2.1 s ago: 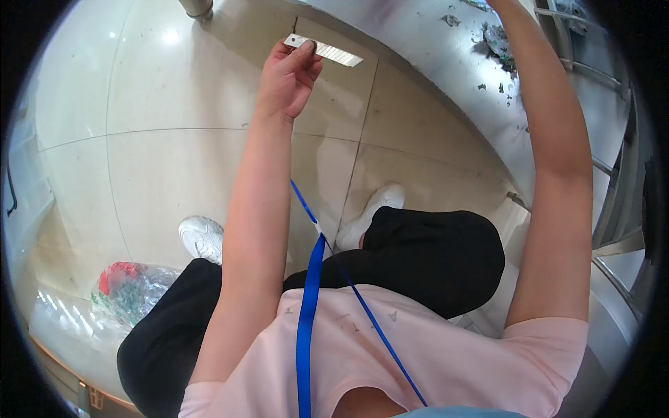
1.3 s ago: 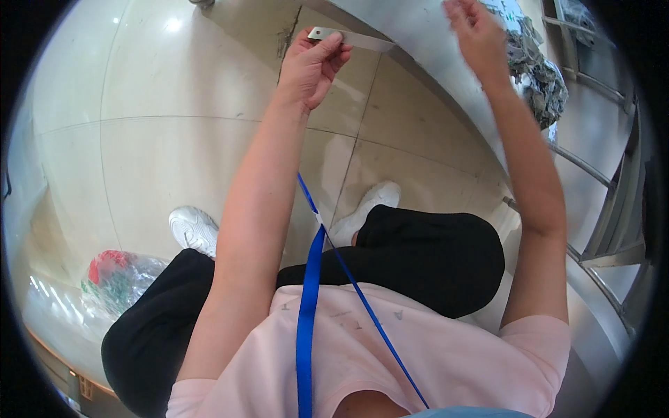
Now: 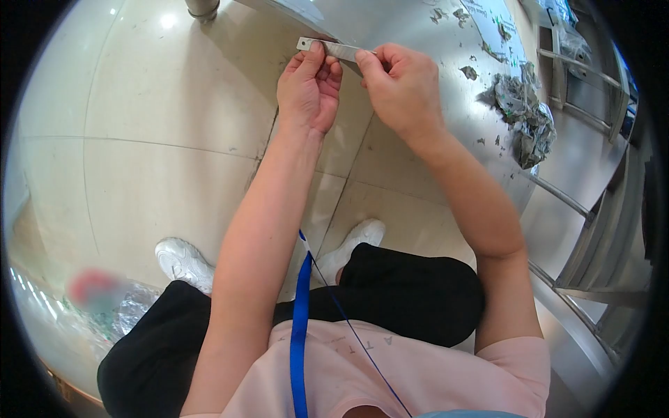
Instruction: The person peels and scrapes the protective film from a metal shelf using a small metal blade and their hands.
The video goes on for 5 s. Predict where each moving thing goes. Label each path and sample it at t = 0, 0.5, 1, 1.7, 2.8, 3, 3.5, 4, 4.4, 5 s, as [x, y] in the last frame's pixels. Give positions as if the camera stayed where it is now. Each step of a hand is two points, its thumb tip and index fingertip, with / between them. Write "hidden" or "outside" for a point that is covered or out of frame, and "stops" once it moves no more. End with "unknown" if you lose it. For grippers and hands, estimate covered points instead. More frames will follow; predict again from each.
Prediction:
small metal blade: [337, 50] [312, 40] [305, 36] [319, 47] [320, 38] [320, 38] [320, 40] [319, 39] [319, 34] [317, 41]
left hand: [311, 42]/[315, 48] [292, 35]/[295, 44] [283, 31]/[286, 38] [301, 49]/[301, 48] [300, 38]/[298, 37] [301, 39]/[299, 37] [304, 41]/[302, 41] stops
right hand: [363, 52]/[367, 66] [336, 41]/[346, 60] [329, 37]/[340, 54] [349, 57]/[354, 77] [345, 50]/[343, 73] [346, 47]/[348, 68] [349, 50]/[358, 74] [349, 43]/[356, 63] [338, 33]/[352, 53] [344, 45]/[359, 66]

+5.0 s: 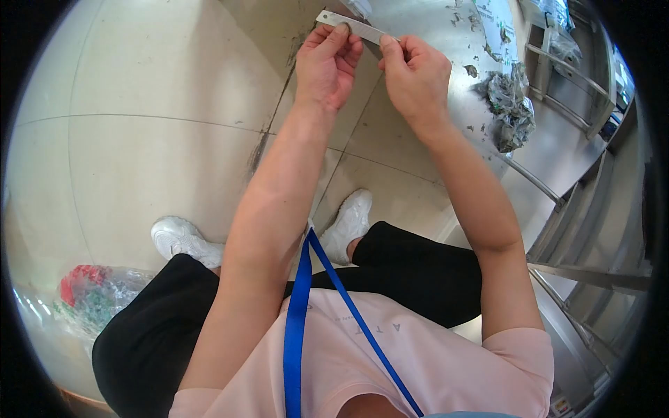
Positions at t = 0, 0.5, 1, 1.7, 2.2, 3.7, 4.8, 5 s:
small metal blade: [355, 27] [335, 20] [346, 16] [348, 16] [338, 15] [343, 13] [293, 20] [297, 21]
left hand: [337, 25]/[336, 26] [319, 16]/[320, 17] [327, 10]/[327, 11] [327, 6]/[325, 17] [327, 8]/[329, 16] [326, 9]/[333, 14] [276, 18]/[280, 11] [281, 17]/[285, 9]
right hand: [385, 38]/[393, 59] [370, 25]/[368, 48] [368, 30]/[350, 43] [364, 27]/[347, 31] [368, 30]/[349, 39] [367, 23]/[354, 36] [339, 17]/[340, 14] outside

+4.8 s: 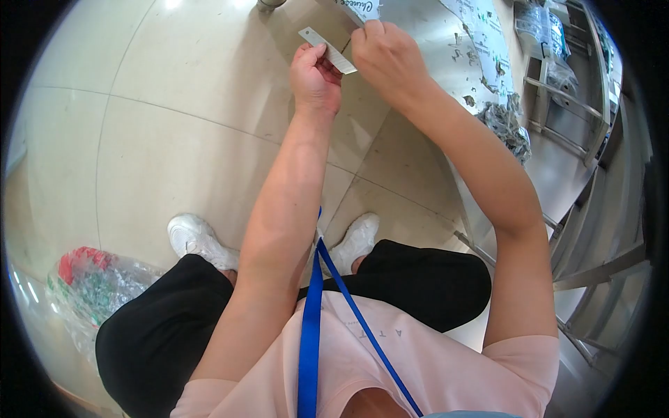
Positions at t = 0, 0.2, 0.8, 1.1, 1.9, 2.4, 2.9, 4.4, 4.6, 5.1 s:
small metal blade: [328, 50] [331, 51] [349, 54] [338, 60] [381, 73] [391, 68] [376, 63] [376, 49] [372, 43] [385, 57]
left hand: [315, 47]/[318, 41] [319, 46]/[323, 40] [341, 48]/[339, 46] [330, 55]/[326, 55] [375, 73]/[370, 70] [389, 64]/[397, 65] [390, 85]/[386, 84] [347, 53]/[362, 44] [342, 48]/[357, 40] [364, 65]/[369, 56]
right hand: [366, 51]/[368, 48] [369, 22]/[367, 19] [490, 63]/[497, 53] [429, 31]/[430, 27] [489, 47]/[493, 39] [413, 74]/[420, 62] [408, 68]/[403, 55] [398, 60]/[397, 49] [395, 53]/[393, 45] [406, 65]/[404, 55]

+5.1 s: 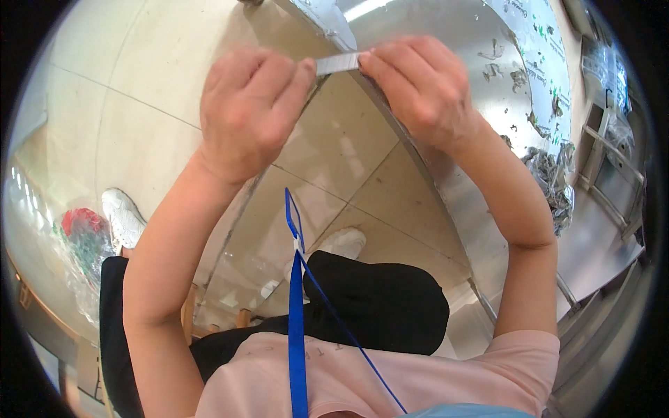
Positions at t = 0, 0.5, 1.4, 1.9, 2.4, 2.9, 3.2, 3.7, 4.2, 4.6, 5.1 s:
small metal blade: [338, 64] [347, 58] [353, 54] [355, 46] [355, 35] [373, 76] [402, 72] [369, 59] [366, 55] [363, 66] [341, 59]
left hand: [297, 78]/[306, 63] [303, 64]/[311, 50] [300, 60]/[314, 44] [287, 49]/[320, 38] [290, 28]/[325, 21] [314, 63]/[338, 51] [352, 96]/[371, 79] [329, 84]/[344, 66] [325, 76]/[335, 65] [317, 86]/[328, 72] [303, 80]/[314, 66]
right hand: [380, 76]/[374, 60] [384, 76]/[381, 62] [379, 88]/[378, 65] [378, 82]/[379, 65] [374, 76]/[377, 62] [406, 74]/[392, 61] [444, 72]/[432, 56] [406, 60]/[399, 43] [406, 59]/[395, 41] [398, 71]/[390, 50] [380, 62]/[372, 42]

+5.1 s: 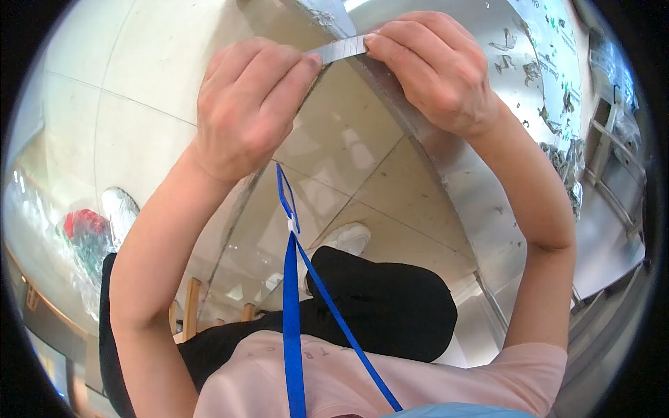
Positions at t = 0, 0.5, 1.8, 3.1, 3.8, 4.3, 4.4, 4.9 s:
small metal blade: [339, 49] [342, 50] [311, 30] [511, 75] [511, 75] hidden hidden hidden
leaf-printed protective film: [550, 52] [550, 52] [550, 52] [550, 52] outside outside outside [567, 28]
left hand: [299, 74]/[310, 57] [286, 62]/[305, 53] [270, 35]/[289, 26] [404, 63]/[428, 41] outside outside outside outside
right hand: [384, 52]/[375, 29] [388, 63]/[372, 44] [372, 34]/[359, 24] outside outside outside outside outside

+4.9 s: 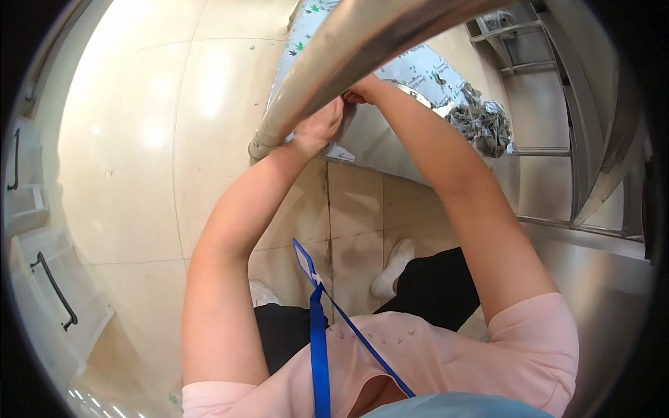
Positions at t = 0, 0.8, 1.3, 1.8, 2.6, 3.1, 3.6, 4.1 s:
leaf-printed protective film: [410, 69] [324, 58] [318, 57] [324, 58] [395, 74] [376, 70] [369, 68] [358, 80]
left hand: [339, 91]/[330, 100] [336, 113]/[332, 108] [339, 109]/[329, 113] [328, 112]/[329, 104] [340, 116]/[335, 115] [330, 105]/[336, 99] [326, 105]/[327, 105] [316, 151]/[321, 145]
right hand: [327, 71]/[341, 89] [331, 75]/[348, 89] [324, 92]/[336, 88] [324, 85]/[334, 89] [320, 84]/[326, 83] [336, 108]/[333, 102] [335, 104]/[334, 100] [336, 136]/[340, 133]

